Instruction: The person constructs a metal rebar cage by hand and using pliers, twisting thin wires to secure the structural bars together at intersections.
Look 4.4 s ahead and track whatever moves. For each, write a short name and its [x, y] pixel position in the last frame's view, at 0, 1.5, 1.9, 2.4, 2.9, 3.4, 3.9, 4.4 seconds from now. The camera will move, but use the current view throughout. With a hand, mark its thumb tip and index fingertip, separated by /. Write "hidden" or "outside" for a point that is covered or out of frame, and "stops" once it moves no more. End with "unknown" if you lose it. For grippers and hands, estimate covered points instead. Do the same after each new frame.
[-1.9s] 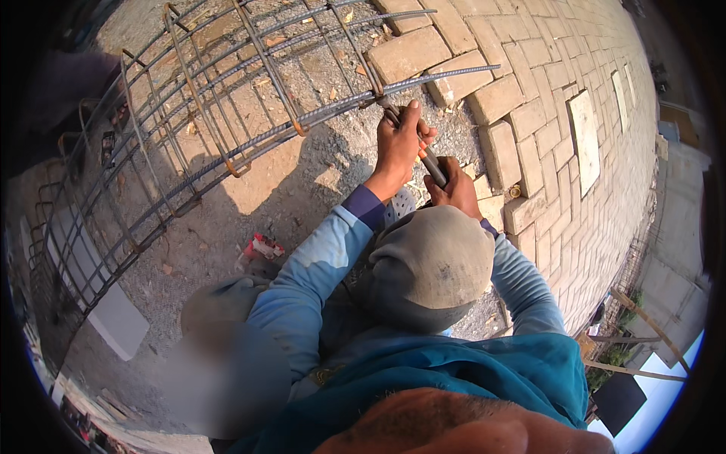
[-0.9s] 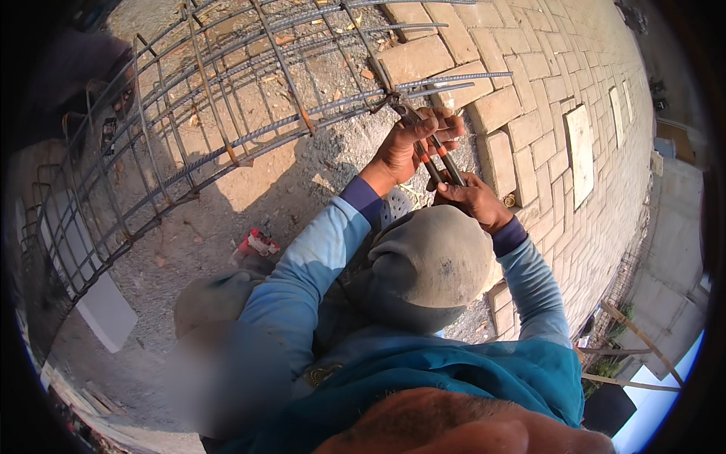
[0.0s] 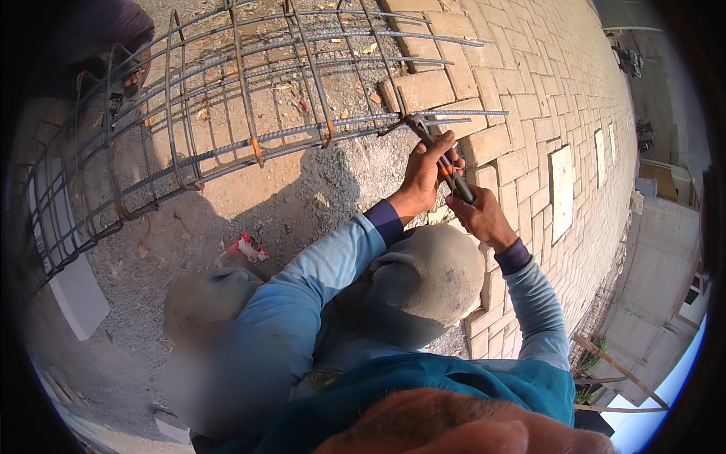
black pincer pliers with orange bands: [442, 159] [247, 361] hidden hidden hidden hidden hidden hidden
left hand: [448, 131]/[451, 145] [42, 338]/[77, 325] unknown
right hand: [453, 194]/[462, 199] [375, 446]/[386, 415] unknown

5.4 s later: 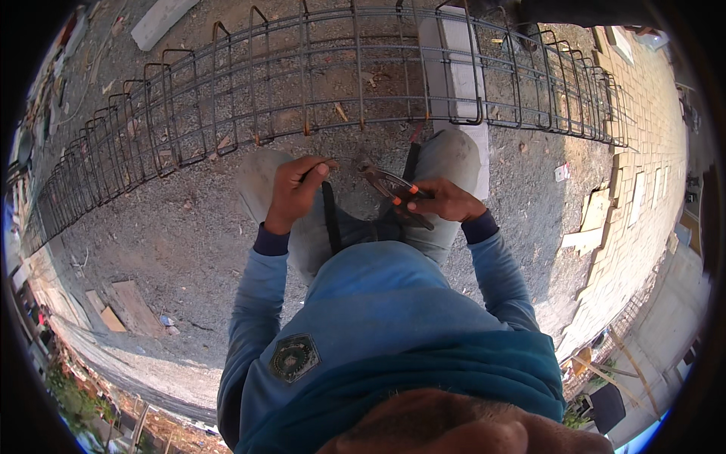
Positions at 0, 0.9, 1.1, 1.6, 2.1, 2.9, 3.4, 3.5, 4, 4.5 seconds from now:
black pincer pliers with orange bands: [402, 194] [404, 81] [393, 66] [408, 81] [395, 73] stops
short thin tie wire: [332, 166] [291, 144] [317, 154] [334, 163] [347, 147] [431, 164] [422, 161] [423, 161] [426, 142] [418, 148]
left hand: [327, 168]/[334, 165] [283, 145]/[296, 139] [309, 152]/[321, 149] [326, 160]/[339, 160] [339, 138]/[352, 133] [339, 110]/[330, 102] [363, 124]/[342, 111] [367, 123]/[343, 113] [364, 117]/[337, 120] [362, 105]/[329, 110]
right hand: [412, 210]/[401, 202] [406, 97]/[405, 76] [401, 78]/[401, 58] [412, 84]/[408, 67] [348, 161]/[345, 157] [435, 167]/[426, 170] [427, 164]/[417, 162] [427, 165]/[418, 163] [428, 145]/[419, 144] [421, 150]/[413, 153]

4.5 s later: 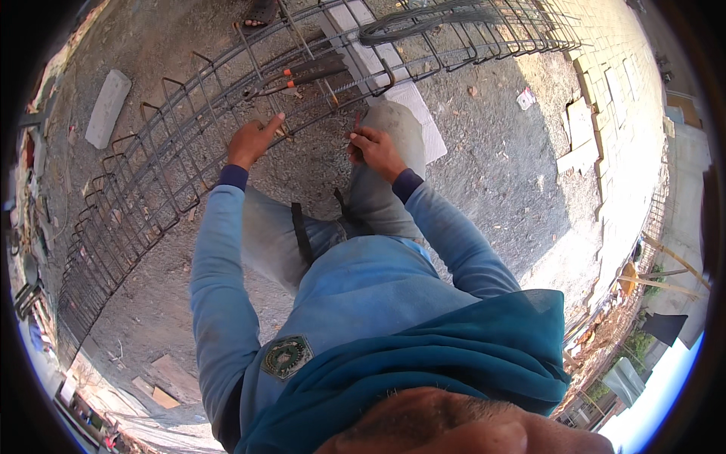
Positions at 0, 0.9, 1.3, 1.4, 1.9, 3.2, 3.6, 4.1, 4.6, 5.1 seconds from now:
short thin tie wire: [351, 134] [371, 86] [387, 85] [387, 98] [378, 94] [365, 108] [334, 113] [298, 121] stops
left hand: [282, 119]/[261, 136] [286, 127]/[258, 142] [280, 127]/[258, 145] [281, 127]/[258, 149] [288, 126]/[268, 145] [277, 125]/[269, 147] [282, 123]/[278, 142] [289, 145]/[279, 144] [300, 135]/[287, 145] [285, 126]/[286, 140]
right hand: [353, 135]/[348, 140] [372, 78]/[375, 90] [390, 83]/[385, 93] [392, 97]/[390, 104] [369, 98]/[388, 93] [377, 110]/[367, 107] [319, 99]/[316, 97] [311, 117]/[312, 119] [303, 118]/[302, 115] [297, 126]/[305, 116]

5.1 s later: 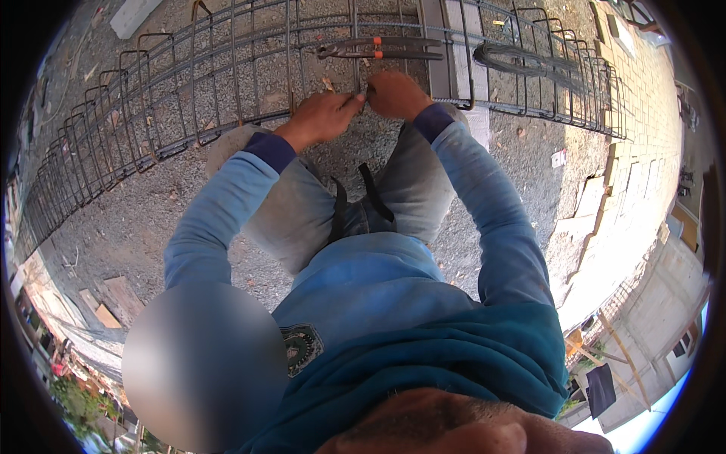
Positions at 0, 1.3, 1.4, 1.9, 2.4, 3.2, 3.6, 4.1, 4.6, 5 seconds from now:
black pincer pliers with orange bands: [378, 48] [378, 48] [378, 48] [378, 48] [378, 48] [378, 48] [378, 48] [374, 46] [423, 128] [380, 170]
short thin tie wire: [365, 95] [358, 103] [359, 104] [360, 103] [366, 109] [365, 119] [356, 119] stops
left hand: [361, 98]/[350, 110] [351, 89]/[339, 95] [350, 94]/[338, 96] [355, 101]/[352, 96] [370, 93]/[348, 106] [370, 91]/[344, 111] [371, 90]/[344, 110] [370, 91]/[350, 107] stops
right hand: [365, 100]/[376, 93] [358, 115]/[366, 104] [358, 114]/[366, 106] [358, 109]/[366, 107] [359, 124]/[368, 113] [363, 128]/[363, 126] [354, 123]/[347, 126] [390, 59]/[400, 27] [403, 143]/[398, 134] [373, 182]/[374, 173]

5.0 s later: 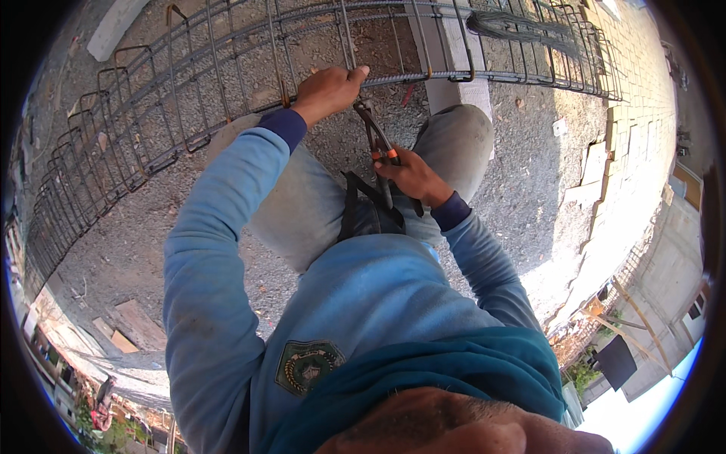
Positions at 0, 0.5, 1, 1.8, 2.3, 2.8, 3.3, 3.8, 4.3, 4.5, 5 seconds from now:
black pincer pliers with orange bands: [383, 154] [382, 155] [375, 149] [378, 133] [391, 83] [383, 45] [401, 127] [407, 102] [399, 62] [407, 129] [402, 101]
left hand: [365, 69]/[343, 94] [365, 69]/[342, 95] [365, 68]/[342, 94] [360, 94]/[359, 76] [390, 105]/[387, 72] [313, 37]/[311, 32] [382, 158]/[390, 113] [412, 97]/[403, 75] [374, 91]/[341, 56] [405, 154]/[393, 114] [421, 96]/[414, 60]
right hand: [378, 167]/[377, 158] [374, 168]/[375, 162] [370, 161]/[367, 157] [375, 142]/[375, 150] [385, 171]/[368, 146] [422, 26]/[422, 18] [408, 152]/[408, 175] [420, 123]/[432, 100] [449, 63]/[455, 56] [424, 161]/[433, 169] [427, 117]/[428, 90]

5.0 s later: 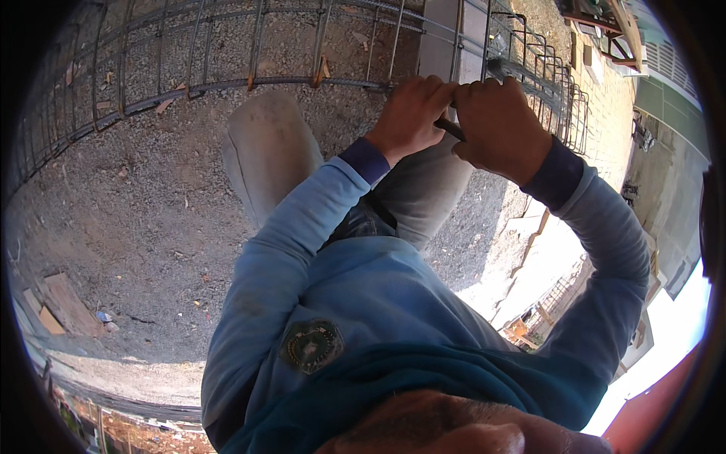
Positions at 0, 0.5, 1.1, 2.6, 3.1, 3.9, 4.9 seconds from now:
black pincer pliers with orange bands: [442, 117] [435, 55] [438, 143] [377, 145] [386, 146] [409, 143] [424, 136]
left hand: [447, 117]/[458, 85] [373, 68]/[372, 37] [437, 140]/[456, 105] [361, 94]/[356, 80] [389, 107]/[396, 121] [419, 107]/[430, 110] [414, 90]/[419, 108]
right hand: [461, 138]/[465, 115] [479, 43]/[476, 36] [438, 147]/[437, 156] [369, 173]/[376, 168] [379, 177]/[364, 187] [411, 202]/[412, 183] [437, 167]/[448, 160]

